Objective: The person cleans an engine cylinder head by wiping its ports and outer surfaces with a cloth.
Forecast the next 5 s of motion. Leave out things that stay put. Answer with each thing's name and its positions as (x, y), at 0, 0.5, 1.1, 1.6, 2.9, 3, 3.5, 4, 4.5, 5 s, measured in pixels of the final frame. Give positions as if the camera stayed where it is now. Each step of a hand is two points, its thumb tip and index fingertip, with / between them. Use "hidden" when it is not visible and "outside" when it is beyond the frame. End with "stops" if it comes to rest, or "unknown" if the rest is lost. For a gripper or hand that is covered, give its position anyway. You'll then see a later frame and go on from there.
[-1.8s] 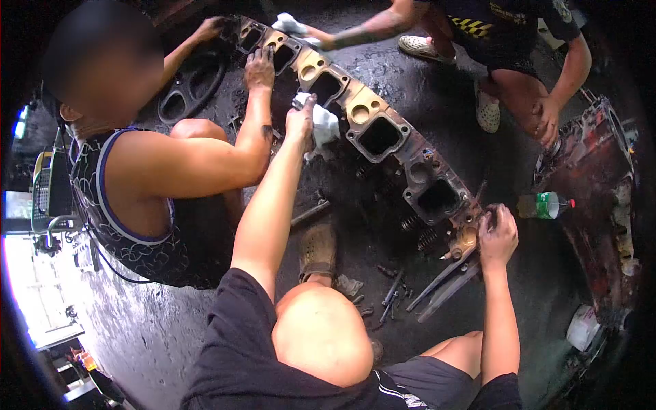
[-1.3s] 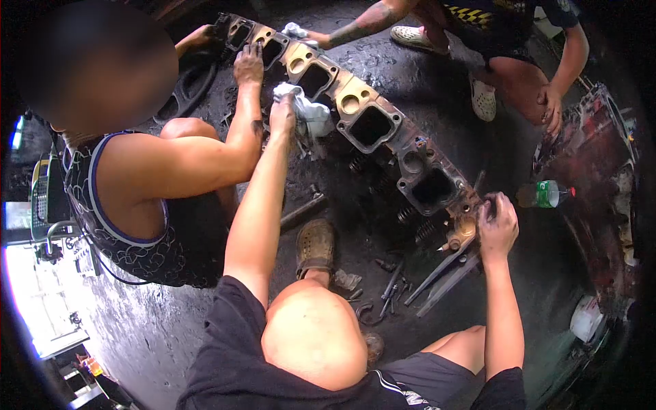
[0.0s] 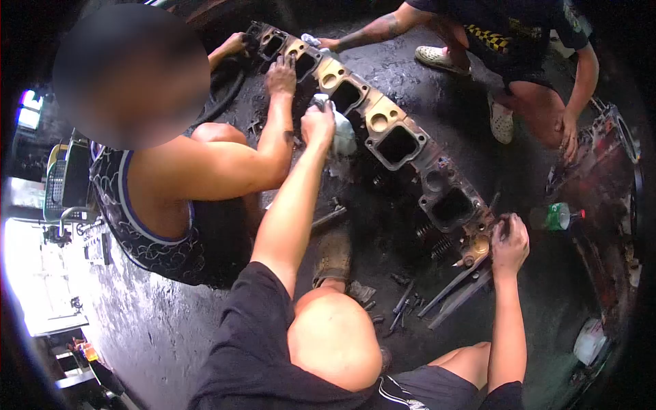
stained white cloth: (338, 125) (345, 131) (340, 124) (344, 129) (343, 103) (347, 97) stops
left hand: (332, 102)/(319, 115) (336, 107)/(328, 119) (329, 102)/(321, 113) (340, 107)/(327, 121) (339, 108)/(334, 94) (349, 100)/(343, 91) (360, 98)/(355, 89) (357, 92)/(350, 81) (358, 87)/(351, 82) (352, 85)/(344, 78)

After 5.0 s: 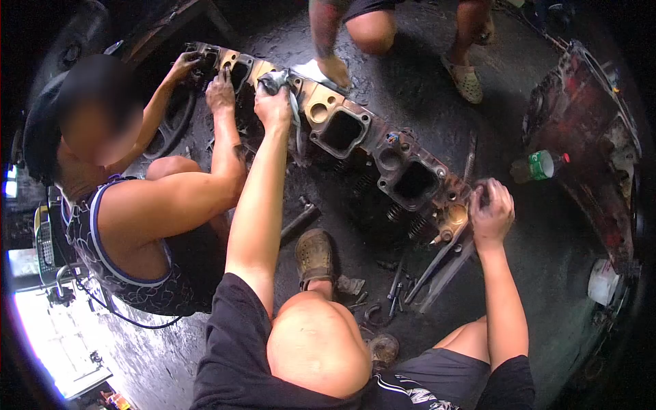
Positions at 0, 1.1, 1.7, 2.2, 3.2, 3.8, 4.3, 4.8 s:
stained white cloth: (284, 92) (290, 105) (289, 123) (277, 133) (283, 105) (286, 114) (278, 118) (284, 116)
left hand: (285, 83)/(277, 78) (294, 95)/(284, 83) (284, 120)/(271, 104) (260, 115)/(253, 112) (279, 82)/(266, 72) (278, 84)/(278, 74) (264, 83)/(262, 79) (283, 87)/(278, 72)
right hand: (480, 188)/(486, 184) (479, 192)/(484, 186) (477, 189)/(484, 185) (477, 189)/(485, 183) (481, 191)/(487, 187) (479, 193)/(483, 188) (480, 194)/(489, 186) (473, 206)/(477, 198)

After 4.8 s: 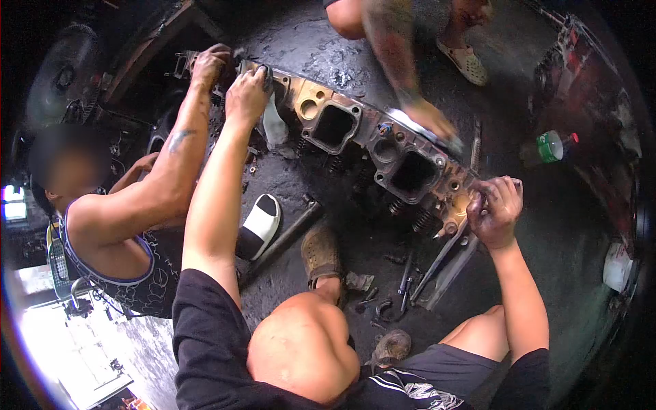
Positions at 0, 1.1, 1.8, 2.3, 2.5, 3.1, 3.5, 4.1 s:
left hand: (270, 85)/(263, 71) (267, 81)/(258, 62) (259, 102)/(242, 99) (262, 110)/(255, 111) (263, 109)/(252, 109) (270, 105)/(269, 120) (267, 104)/(268, 121) (249, 94)/(233, 98)
right hand: (477, 194)/(481, 185) (440, 233)/(439, 216) (445, 225)/(446, 211) (446, 224)/(446, 211) (446, 223)/(445, 210) (447, 227)/(446, 214) (446, 223)/(448, 212) (446, 222)/(447, 211)

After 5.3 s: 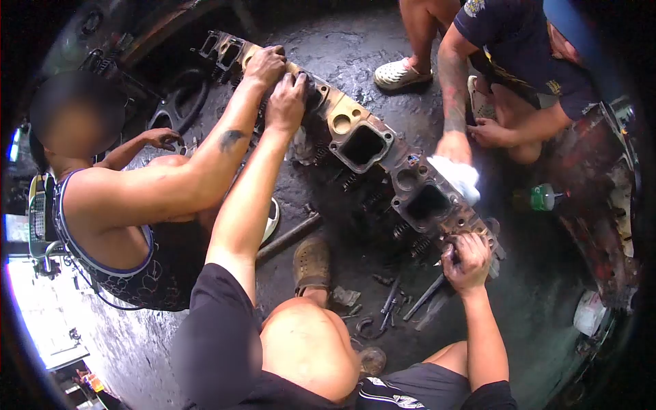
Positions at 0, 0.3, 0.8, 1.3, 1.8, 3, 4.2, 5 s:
stained white cloth: (301, 133) (301, 136) (303, 97) (307, 101) (303, 101) (309, 100) (314, 106) (301, 102)
left hand: (299, 89)/(302, 75) (303, 96)/(295, 77) (310, 99)/(290, 74) (305, 93)/(295, 74) (305, 96)/(298, 85) (315, 96)/(306, 90) (316, 112)/(312, 98) (303, 95)/(302, 78)

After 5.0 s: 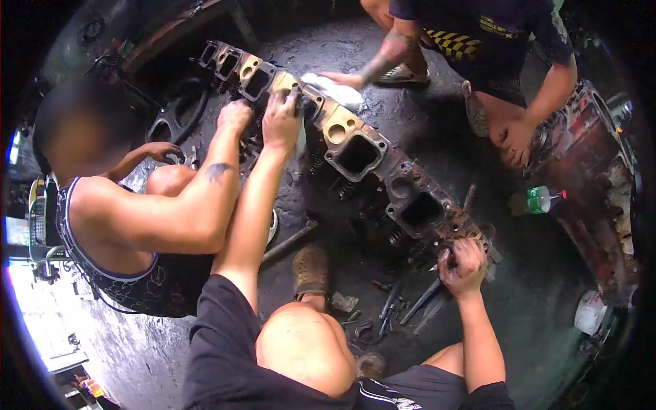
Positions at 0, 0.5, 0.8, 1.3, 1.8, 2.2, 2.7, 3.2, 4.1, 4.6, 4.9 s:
stained white cloth: (297, 113) (298, 135) (294, 140) (309, 113) (308, 112) (305, 149) (309, 146) (308, 149) (309, 150) (314, 117) (309, 114)
left hand: (299, 105)/(298, 89) (296, 115)/(286, 96) (290, 116)/(281, 107) (327, 123)/(308, 111) (330, 123)/(308, 110) (334, 102)/(309, 118) (327, 110)/(306, 108) (333, 104)/(313, 115) (339, 111)/(316, 116) stops

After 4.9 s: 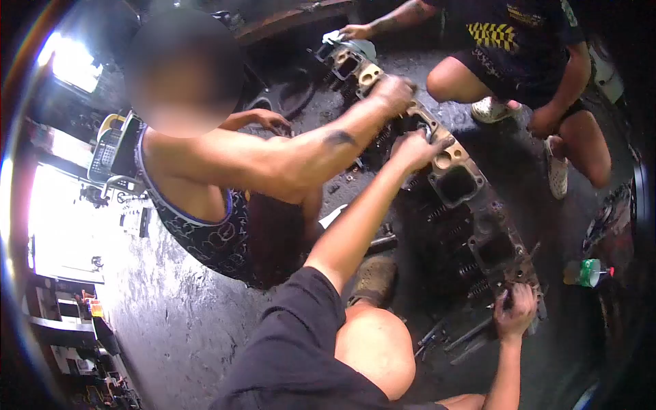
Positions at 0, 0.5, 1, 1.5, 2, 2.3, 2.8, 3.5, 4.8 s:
stained white cloth: (422, 134) (425, 135) (427, 141) (413, 134) (422, 135) (413, 133) (424, 134) (402, 140) (420, 133)
left hand: (450, 142)/(425, 137) (449, 143)/(420, 143) (455, 139)/(429, 137) (445, 139)/(426, 135) (442, 142)/(409, 152) (442, 141)/(423, 130) (446, 144)/(421, 137) (453, 135)/(422, 137) (419, 149)/(417, 133)

